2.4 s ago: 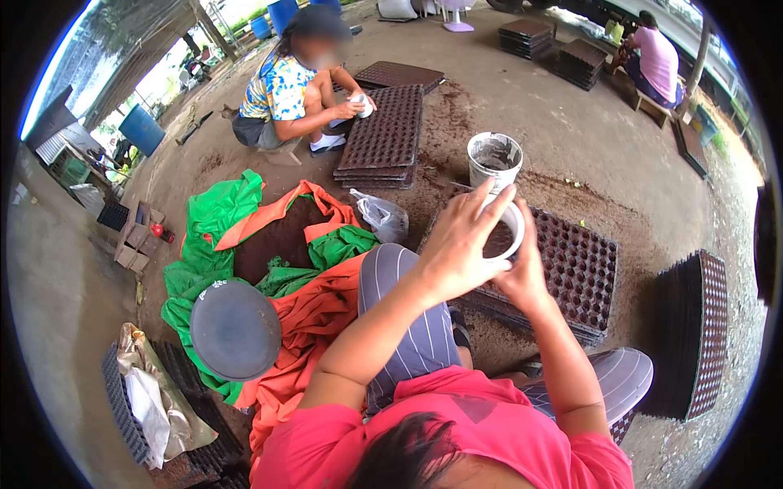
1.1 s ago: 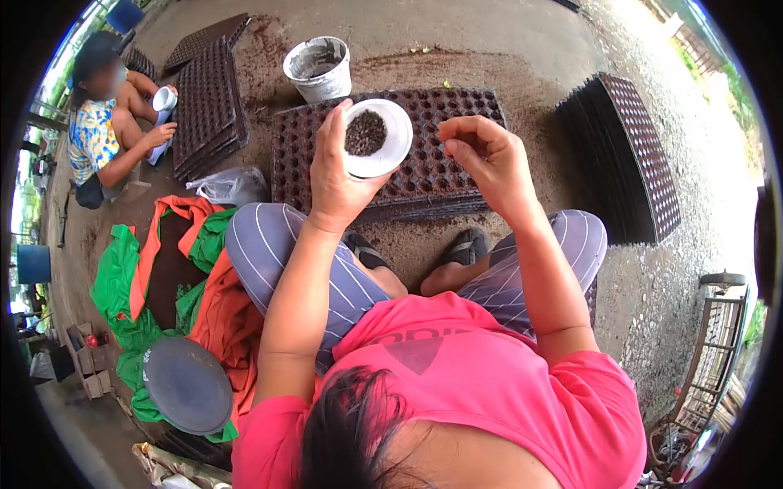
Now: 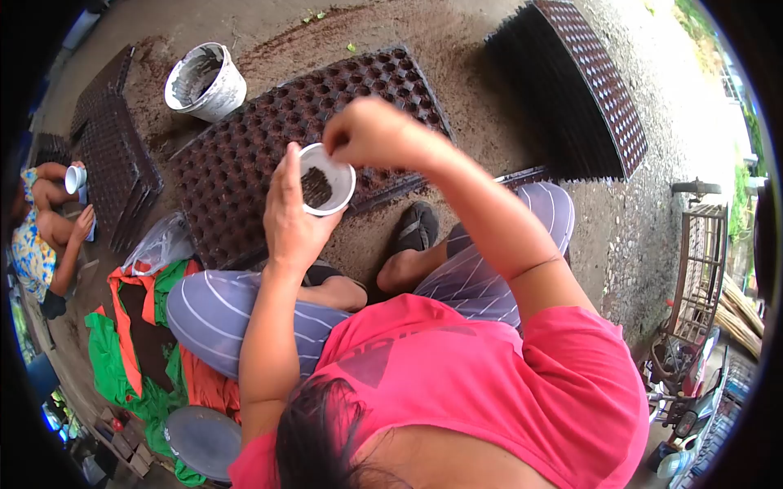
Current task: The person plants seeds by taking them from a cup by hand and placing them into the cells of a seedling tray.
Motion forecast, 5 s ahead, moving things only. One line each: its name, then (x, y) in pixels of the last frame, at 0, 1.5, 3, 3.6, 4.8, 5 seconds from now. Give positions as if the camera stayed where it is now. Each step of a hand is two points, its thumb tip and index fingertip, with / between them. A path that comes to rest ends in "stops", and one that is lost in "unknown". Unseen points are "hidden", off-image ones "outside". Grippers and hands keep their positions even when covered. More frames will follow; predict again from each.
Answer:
small white plastic cup of seeds: (323, 180) (302, 119) (313, 106) hidden hidden (326, 114)
left hand: (336, 201)/(289, 142) (320, 146)/(270, 89) (325, 131)/(290, 74) unknown
right hand: (336, 157)/(333, 150) (409, 54)/(403, 52) (411, 59)/(403, 55) (417, 72)/(410, 66) (429, 85)/(420, 79) (426, 87)/(418, 80)

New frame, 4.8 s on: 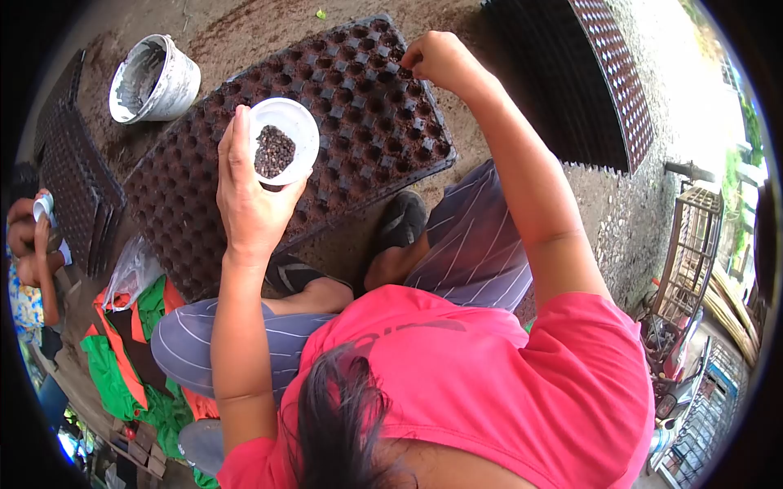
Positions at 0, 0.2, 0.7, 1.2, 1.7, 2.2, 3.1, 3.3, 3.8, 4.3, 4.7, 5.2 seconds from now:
small white plastic cup of seeds: hidden (279, 141) (283, 143) (299, 148) (316, 153) (318, 162) (341, 171) (340, 180) (310, 169) (334, 175) (332, 189) (308, 185)
right hand: (417, 69)/(405, 61) (414, 73)/(403, 62) (420, 80)/(408, 72) (409, 65)/(402, 59) (349, 146)/(340, 137) (367, 134)/(359, 121) (359, 166)/(354, 159) (329, 188)/(326, 179) (450, 147)/(442, 139) (376, 155)/(359, 145) (341, 187)/(335, 178) (425, 141)/(416, 132)

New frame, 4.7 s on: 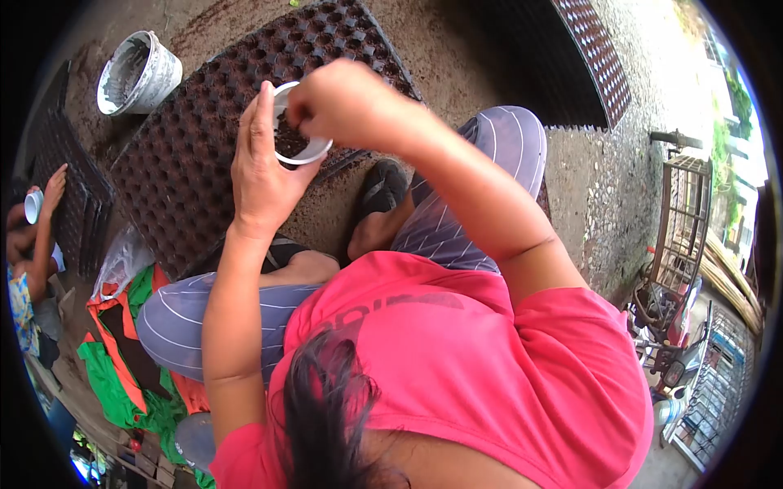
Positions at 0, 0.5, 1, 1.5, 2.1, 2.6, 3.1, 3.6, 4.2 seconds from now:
small white plastic cup of seeds: (298, 123) (276, 121) (302, 132) (269, 123) (268, 120) (272, 122) (306, 131) (271, 124) (266, 119)
left hand: (317, 148)/(266, 80) (294, 144)/(239, 81) (318, 161)/(275, 91) (287, 147)/(231, 87) (287, 143)/(232, 82) (290, 148)/(236, 85) (323, 158)/(283, 88) (290, 146)/(232, 86) (285, 140)/(228, 81)
right hand: (308, 125)/(304, 120) (392, 91)/(383, 85) (291, 153)/(286, 146) (384, 79)/(376, 75) (397, 78)/(390, 78) (420, 82)/(410, 82) (297, 149)/(295, 142) (406, 90)/(400, 83) (374, 54)/(370, 47)

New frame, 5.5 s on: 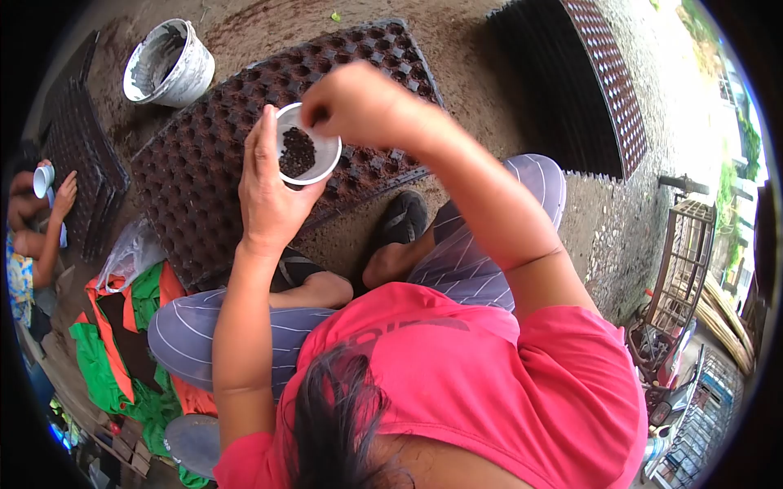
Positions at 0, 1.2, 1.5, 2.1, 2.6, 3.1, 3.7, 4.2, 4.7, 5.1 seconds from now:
small white plastic cup of seeds: (305, 144) (280, 130) (283, 130) (286, 131) (275, 124) (273, 124) (258, 121) (258, 122) (259, 122) (266, 125)
left hand: (321, 167)/(267, 104) (299, 157)/(244, 94) (302, 156)/(245, 94) (306, 154)/(246, 92) (294, 148)/(233, 91) (292, 146)/(233, 90) (279, 147)/(219, 90) unknown
right hand: (321, 133)/(312, 124) (393, 56)/(387, 50) (375, 38)/(368, 33) (300, 119)/(295, 116) (320, 55)/(313, 48) (287, 107)/(278, 105) (379, 23)/(372, 22) (384, 35)/(379, 32) (361, 27)/(355, 27) (360, 24)/(348, 27)

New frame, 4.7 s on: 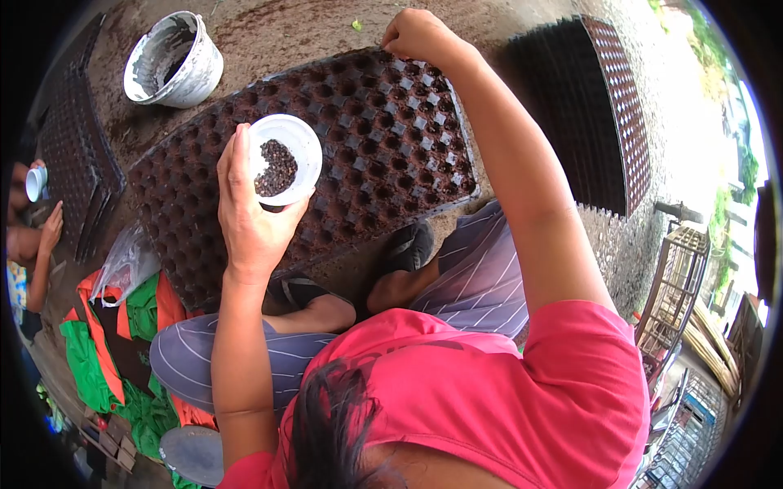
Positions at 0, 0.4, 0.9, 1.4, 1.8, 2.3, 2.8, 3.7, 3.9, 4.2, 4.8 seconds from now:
small white plastic cup of seeds: (283, 160) (291, 165) (303, 170) (288, 168) (273, 169) (273, 168) (328, 184) (285, 191) (288, 191) (292, 190) (331, 211)
right hand: (392, 47)/(385, 46) (392, 44)/(379, 46) (309, 153)/(305, 146) (303, 153)/(291, 147) (403, 68)/(391, 65) (399, 87)/(388, 78) (302, 199)/(304, 187) (416, 110)/(415, 102) (417, 110)/(408, 101) (418, 110)/(408, 98) (317, 210)/(312, 196)

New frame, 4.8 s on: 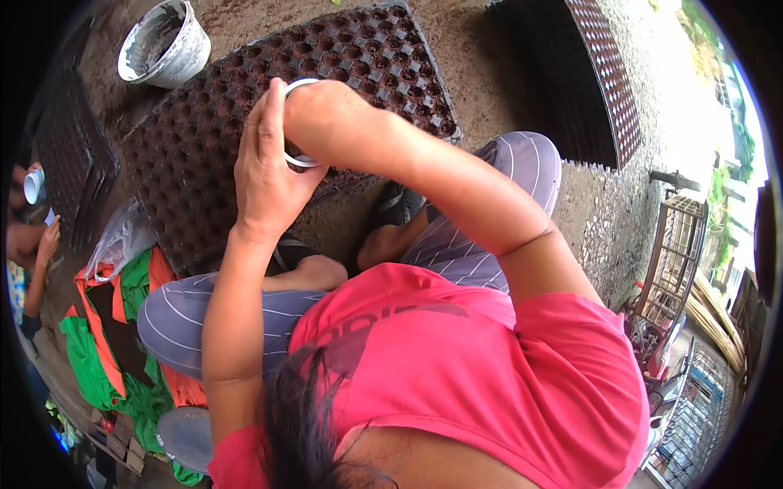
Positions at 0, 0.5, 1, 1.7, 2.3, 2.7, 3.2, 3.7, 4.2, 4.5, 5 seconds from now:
small white plastic cup of seeds: (305, 123) (280, 122) (309, 130) hidden hidden hidden (335, 144) (285, 131) stops
left hand: (324, 150)/(280, 76) (296, 146)/(237, 81) (334, 158)/(280, 82) unknown
right hand: (295, 136)/(291, 125) (390, 82)/(385, 74) (302, 144)/(295, 136) (401, 96)/(395, 88) (409, 114)/(402, 105) (415, 121)/(401, 111) (329, 155)/(325, 144) (389, 115)/(386, 104) (396, 141)/(388, 133) (394, 136)/(386, 129) (398, 119)/(390, 109)

